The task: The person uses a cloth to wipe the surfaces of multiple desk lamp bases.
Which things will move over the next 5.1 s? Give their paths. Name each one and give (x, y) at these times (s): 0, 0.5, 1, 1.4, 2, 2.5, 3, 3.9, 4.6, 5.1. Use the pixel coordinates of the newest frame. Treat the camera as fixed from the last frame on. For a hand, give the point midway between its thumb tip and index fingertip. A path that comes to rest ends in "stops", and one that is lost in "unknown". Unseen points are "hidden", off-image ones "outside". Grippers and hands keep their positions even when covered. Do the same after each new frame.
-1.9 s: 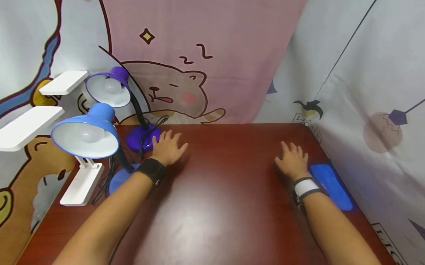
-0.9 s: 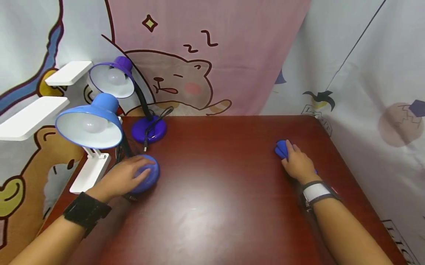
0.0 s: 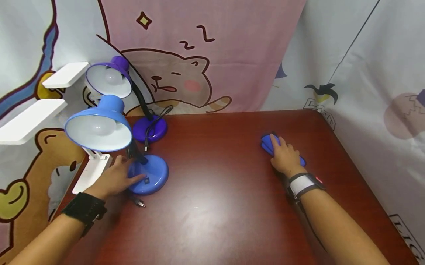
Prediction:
blue cloth: (274, 147) (271, 148) (269, 146) (262, 144) (228, 149) (226, 154) (228, 156) (231, 163) (243, 138) (243, 143)
blue desk lamp: (106, 139) (183, 134) (227, 116) (235, 113) stops
left hand: (139, 168) (189, 161) (219, 144) (224, 141) (215, 142) (216, 142) (217, 142) (217, 142) (220, 144) (220, 144)
right hand: (273, 146) (271, 147) (269, 146) (263, 143) (227, 148) (225, 156) (227, 158) (229, 166) (243, 138) (243, 142)

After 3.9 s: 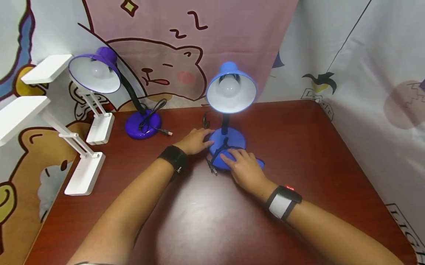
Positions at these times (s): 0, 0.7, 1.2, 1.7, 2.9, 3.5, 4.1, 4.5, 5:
blue cloth: (228, 159) (239, 132) (240, 138) (240, 150) (207, 138) (211, 128) (217, 147) (216, 140) (217, 139)
left hand: (213, 137) (217, 138) (216, 139) (217, 138) (210, 132) (209, 127) (214, 145) (213, 140) (213, 139)
right hand: (225, 161) (240, 132) (240, 137) (239, 150) (209, 130) (222, 148) (224, 153) stops

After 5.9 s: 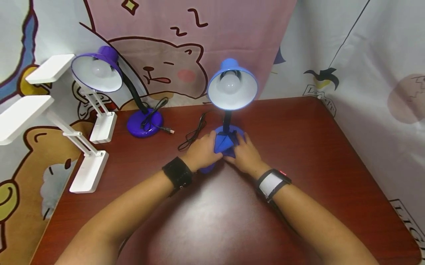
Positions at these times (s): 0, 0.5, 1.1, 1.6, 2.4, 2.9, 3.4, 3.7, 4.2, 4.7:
blue cloth: (220, 147) (222, 140) (239, 146) (248, 161) (281, 165) (290, 167) (284, 164) (263, 156) (245, 153) (242, 153)
blue desk lamp: (232, 104) (231, 104) (230, 104) (236, 101) (309, 84) (347, 77) (354, 73) stops
left hand: (218, 146) (218, 139) (216, 135) (228, 142) (284, 127) (310, 121) (291, 114) (211, 111) (145, 117) (154, 120)
right hand: (227, 151) (221, 141) (246, 137) (252, 148) (288, 154) (296, 157) (290, 155) (269, 145) (249, 141) (246, 140)

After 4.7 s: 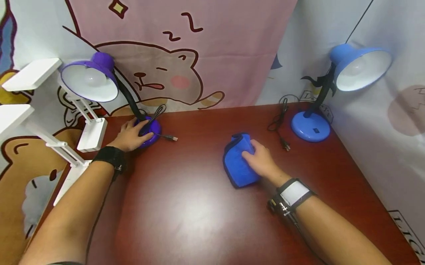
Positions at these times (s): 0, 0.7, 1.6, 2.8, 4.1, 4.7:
blue cloth: (240, 161) (238, 158) (208, 154) (207, 163) (225, 145) (226, 148)
purple desk lamp: (98, 93) (177, 120) (198, 124) stops
left hand: (147, 127) (206, 152) (197, 147) (197, 147) (202, 151) (202, 150)
right hand: (243, 149) (242, 145) (209, 157) (209, 164) (226, 143) (226, 146)

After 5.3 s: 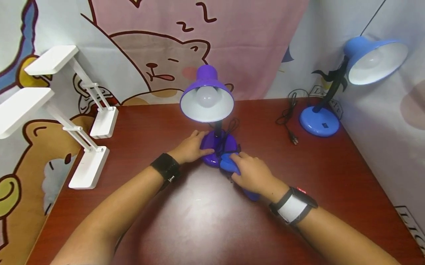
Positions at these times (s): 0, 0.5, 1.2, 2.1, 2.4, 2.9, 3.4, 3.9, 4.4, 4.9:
blue cloth: (233, 168) (238, 150) (195, 140) (206, 136) (205, 151) (205, 146) (211, 162) (184, 137) stops
purple desk lamp: (209, 115) (208, 115) (208, 115) (208, 114) (208, 114) (208, 114) (208, 114) (208, 114) (230, 100) (287, 77)
left hand: (210, 141) (204, 143) (199, 136) (204, 134) (205, 147) (203, 143) (209, 158) (183, 134) (184, 135) (180, 135)
right hand: (232, 165) (237, 139) (200, 144) (216, 153) (217, 153) (218, 152) (218, 152) (209, 157) (225, 143) (264, 121)

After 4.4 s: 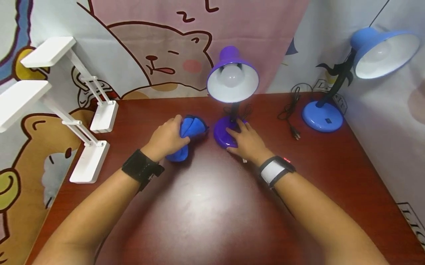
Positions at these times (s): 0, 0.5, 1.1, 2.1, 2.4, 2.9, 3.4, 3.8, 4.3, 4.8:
blue cloth: (189, 134) (186, 134) (201, 124) (231, 132) (235, 130) (236, 132) (238, 133) (242, 133) (228, 132) (216, 142)
purple desk lamp: (232, 95) (291, 71) stops
white folding desk lamp: (60, 114) (60, 114) (60, 114) (60, 114) (61, 114) (111, 105) (185, 102) (220, 106) stops
left hand: (184, 130) (181, 131) (197, 121) (124, 135) (96, 154) (135, 148) (196, 143) (226, 142) (211, 130) (211, 132)
right hand: (227, 139) (266, 116) (216, 130) (232, 127) (237, 126) (238, 129) (241, 130) (244, 128) (234, 135) (218, 146)

